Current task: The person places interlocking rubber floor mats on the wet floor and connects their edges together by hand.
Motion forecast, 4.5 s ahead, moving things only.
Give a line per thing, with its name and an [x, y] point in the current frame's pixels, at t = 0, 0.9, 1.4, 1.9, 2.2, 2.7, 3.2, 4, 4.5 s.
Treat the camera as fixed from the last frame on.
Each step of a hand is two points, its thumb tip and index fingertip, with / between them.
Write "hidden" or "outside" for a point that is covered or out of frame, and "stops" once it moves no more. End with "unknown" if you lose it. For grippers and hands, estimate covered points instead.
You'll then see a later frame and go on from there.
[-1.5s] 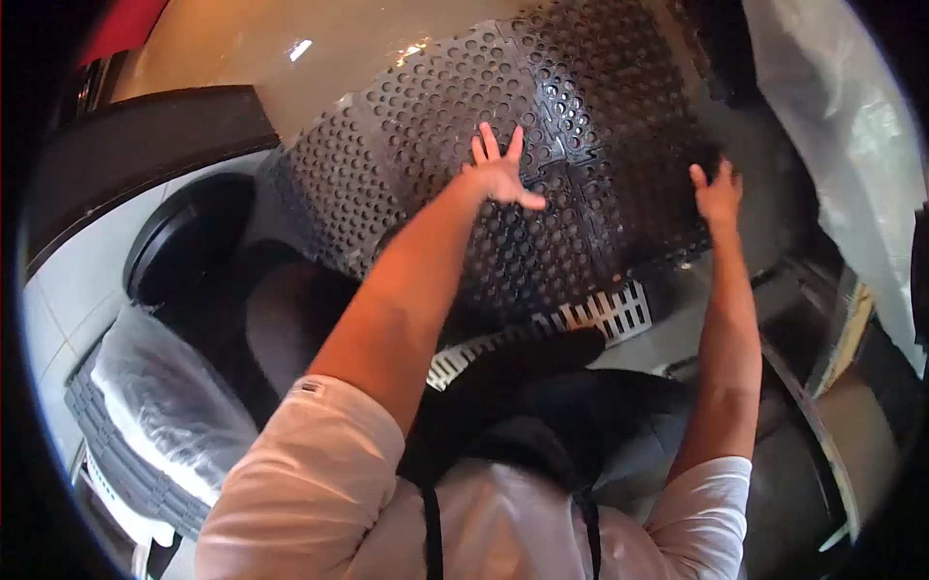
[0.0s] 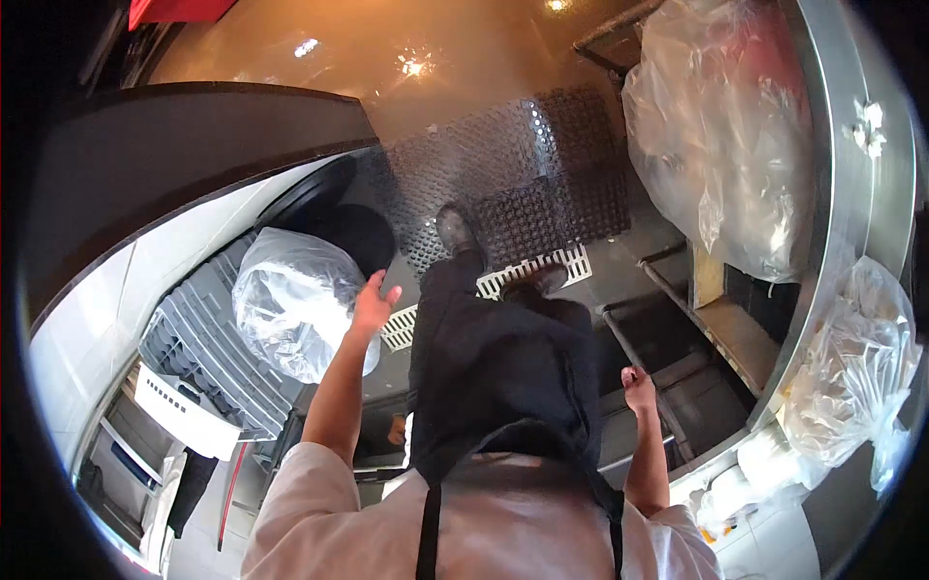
black perforated rubber mat: [591, 203] [591, 207] [589, 202] [588, 208] [595, 233] [602, 228] stops
left hand: [399, 290]/[382, 273] [545, 168]/[552, 145] [536, 162]/[546, 144] [529, 159]/[540, 140] [541, 172]/[554, 150] [539, 173]/[554, 148] [545, 170]/[555, 141] [537, 179]/[553, 147] [542, 179]/[554, 148]
right hand: [625, 369]/[628, 371] [605, 205]/[624, 208] [569, 181]/[577, 164] [578, 203]/[590, 191] [605, 221]/[619, 215] [556, 184]/[561, 183] [562, 171]/[563, 170] [556, 173]/[568, 173] [553, 174]/[573, 176]

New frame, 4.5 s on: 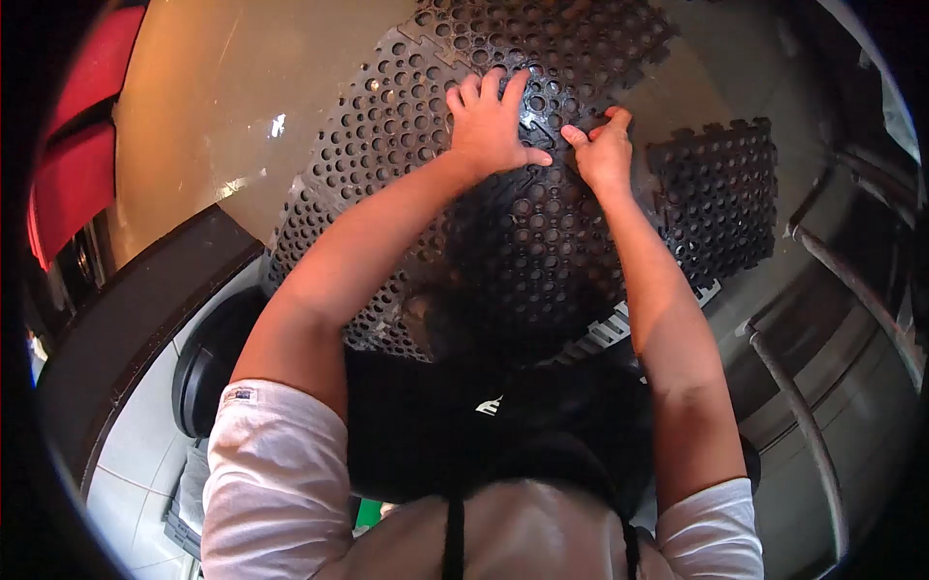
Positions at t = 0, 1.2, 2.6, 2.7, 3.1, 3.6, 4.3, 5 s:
black perforated rubber mat: [714, 200] [716, 196] [686, 150] [682, 145] [680, 141] [683, 144] [676, 149] [674, 158]
black perforated rubber mat: [552, 51] [565, 26] stops
left hand: [543, 156]/[524, 72] [522, 118]/[498, 42] unknown
right hand: [562, 132]/[610, 114] [687, 201]/[727, 200] [661, 201]/[695, 162] [654, 201]/[687, 159] [646, 190]/[682, 149] [649, 193]/[687, 150] [638, 193]/[678, 153] [637, 184]/[678, 151]

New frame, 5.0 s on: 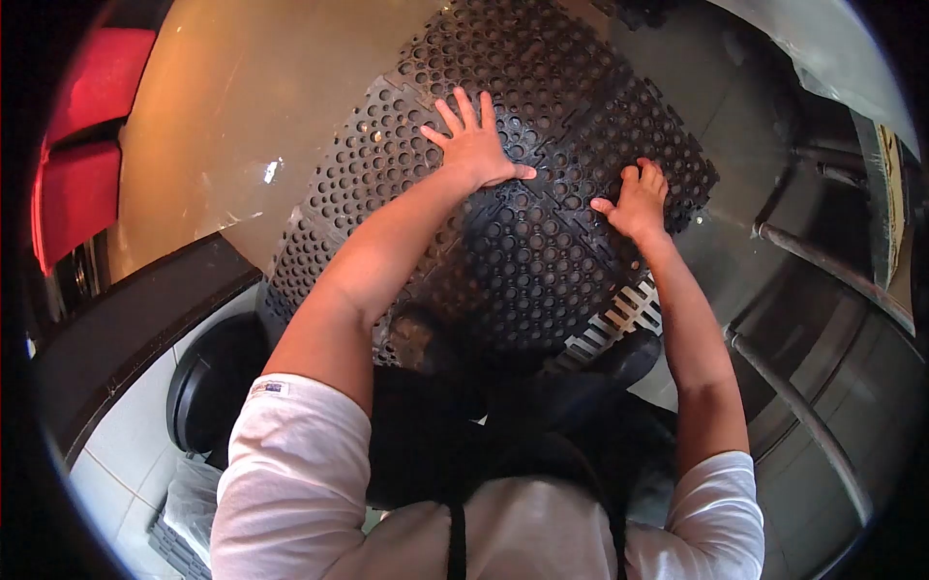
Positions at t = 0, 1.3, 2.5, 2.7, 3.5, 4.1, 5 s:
black perforated rubber mat: [627, 174] [636, 177] [630, 174] [628, 174] [644, 169] [654, 164] [641, 162]
left hand: [531, 175]/[484, 94] [527, 181]/[494, 109] [526, 182]/[492, 113] [526, 179]/[492, 112] [549, 152]/[492, 109] [554, 147]/[489, 112] [543, 148]/[491, 112]
right hand: [596, 201]/[630, 168] [543, 168]/[557, 124] [531, 166]/[559, 115] [533, 163]/[559, 113] [575, 149]/[605, 115] [571, 126]/[613, 87] [568, 142]/[608, 92]

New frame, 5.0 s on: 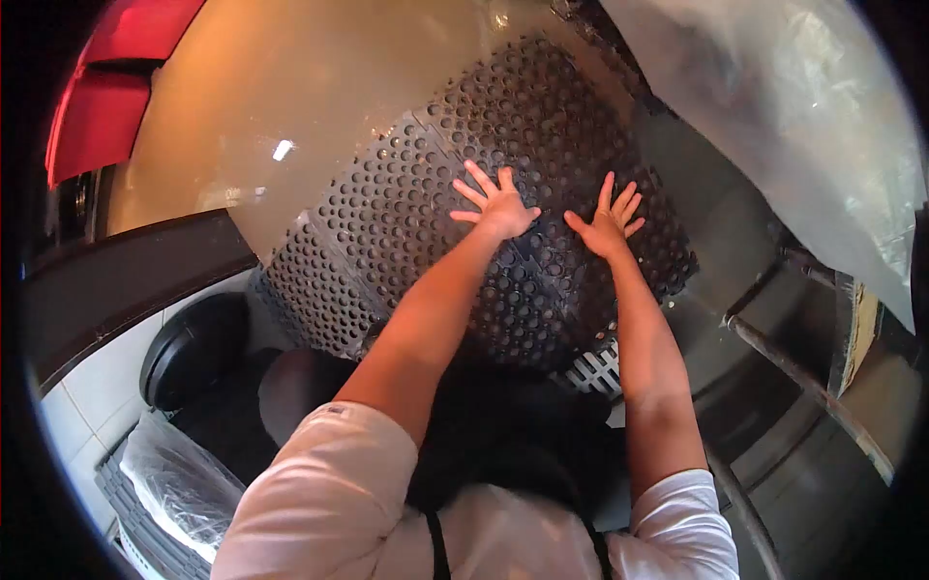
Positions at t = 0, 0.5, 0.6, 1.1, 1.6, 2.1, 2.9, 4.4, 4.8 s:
black perforated rubber mat: [627, 244] [622, 244] [621, 243] [659, 325] stops
black perforated rubber mat: hidden hidden hidden hidden [652, 45] [673, 192] [643, 344] stops
right hand: [564, 214]/[614, 173] [546, 210]/[610, 184] [543, 208]/[608, 183] [601, 169]/[645, 155] [678, 80]/[679, 99] [743, 189]/[738, 184] [667, 471]/[689, 470] [642, 367]/[660, 371] [586, 381]/[567, 386]

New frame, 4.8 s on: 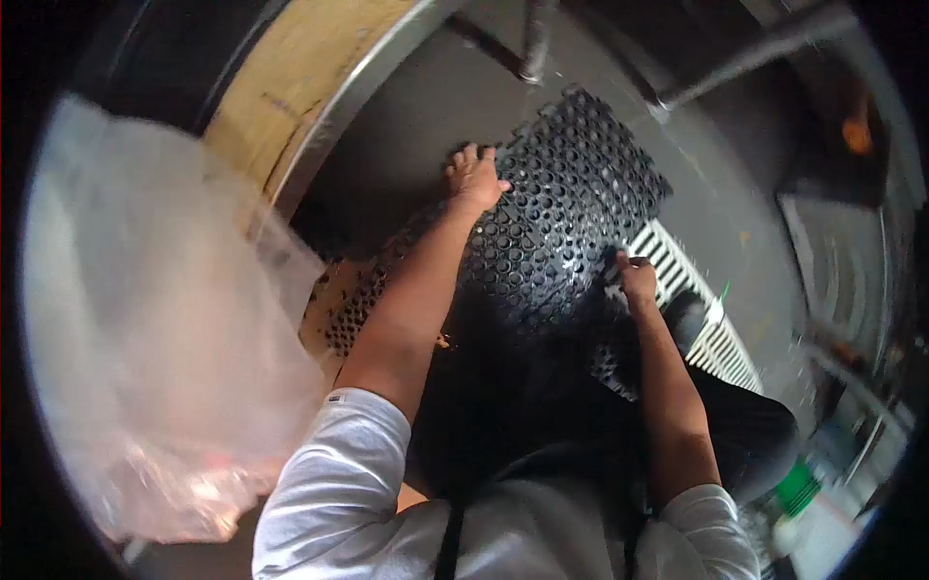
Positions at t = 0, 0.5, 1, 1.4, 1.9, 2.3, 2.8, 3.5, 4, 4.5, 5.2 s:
black perforated rubber mat: hidden hidden hidden hidden hidden hidden [311, 242] [308, 239] [310, 237] [315, 251] [466, 227]
left hand: [507, 178]/[489, 143] [496, 160]/[482, 134] [505, 156]/[501, 128] [504, 157]/[502, 133] [522, 181]/[507, 136] [434, 252]/[395, 224] [328, 271]/[313, 270] [321, 272]/[311, 270] [311, 246]/[313, 246] [313, 264]/[302, 258] [435, 274]/[437, 270]
right hand: [617, 254]/[627, 264] [590, 227]/[609, 222] [590, 231]/[631, 221] [584, 240]/[628, 232] [588, 251]/[636, 241] [622, 284]/[649, 284] [616, 279]/[641, 271] [631, 295]/[656, 291] [616, 294]/[643, 290] [625, 297]/[650, 292] [516, 288]/[523, 280]

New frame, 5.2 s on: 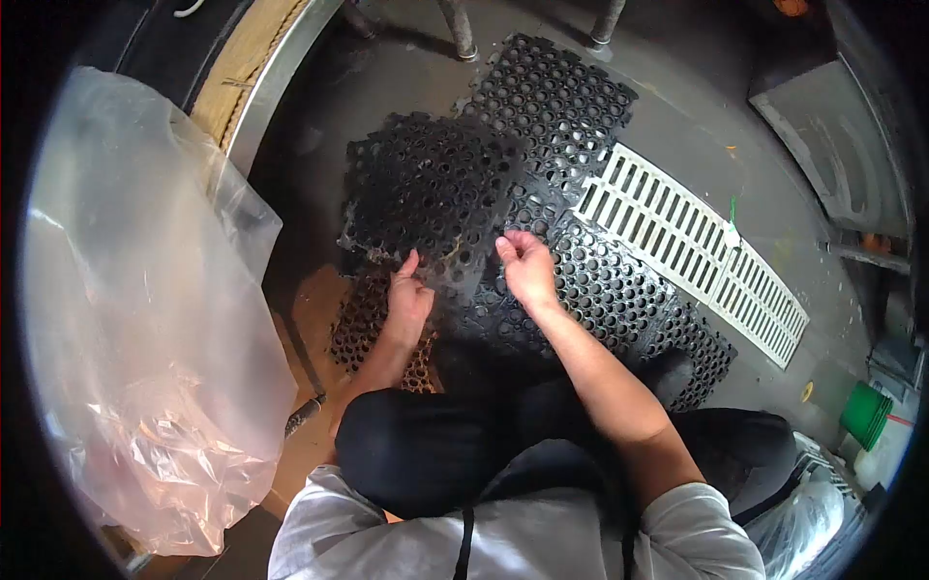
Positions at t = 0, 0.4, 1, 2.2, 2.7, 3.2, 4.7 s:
black perforated rubber mat: [436, 196] [445, 198] [616, 162] [665, 190] stops
black perforated rubber mat: [392, 210] [401, 210] [418, 201] [430, 200] stops
left hand: [414, 249]/[417, 246] [416, 271]/[432, 271] [441, 213]/[425, 208] [583, 205]/[573, 198] [577, 204]/[567, 195] [580, 209]/[570, 200] [637, 254]/[609, 216]
right hand: [498, 240]/[506, 236] [472, 242]/[496, 236] [670, 187]/[676, 186] [698, 239]/[701, 242] [689, 250]/[694, 247] [689, 251]/[697, 244] [661, 281]/[676, 255]

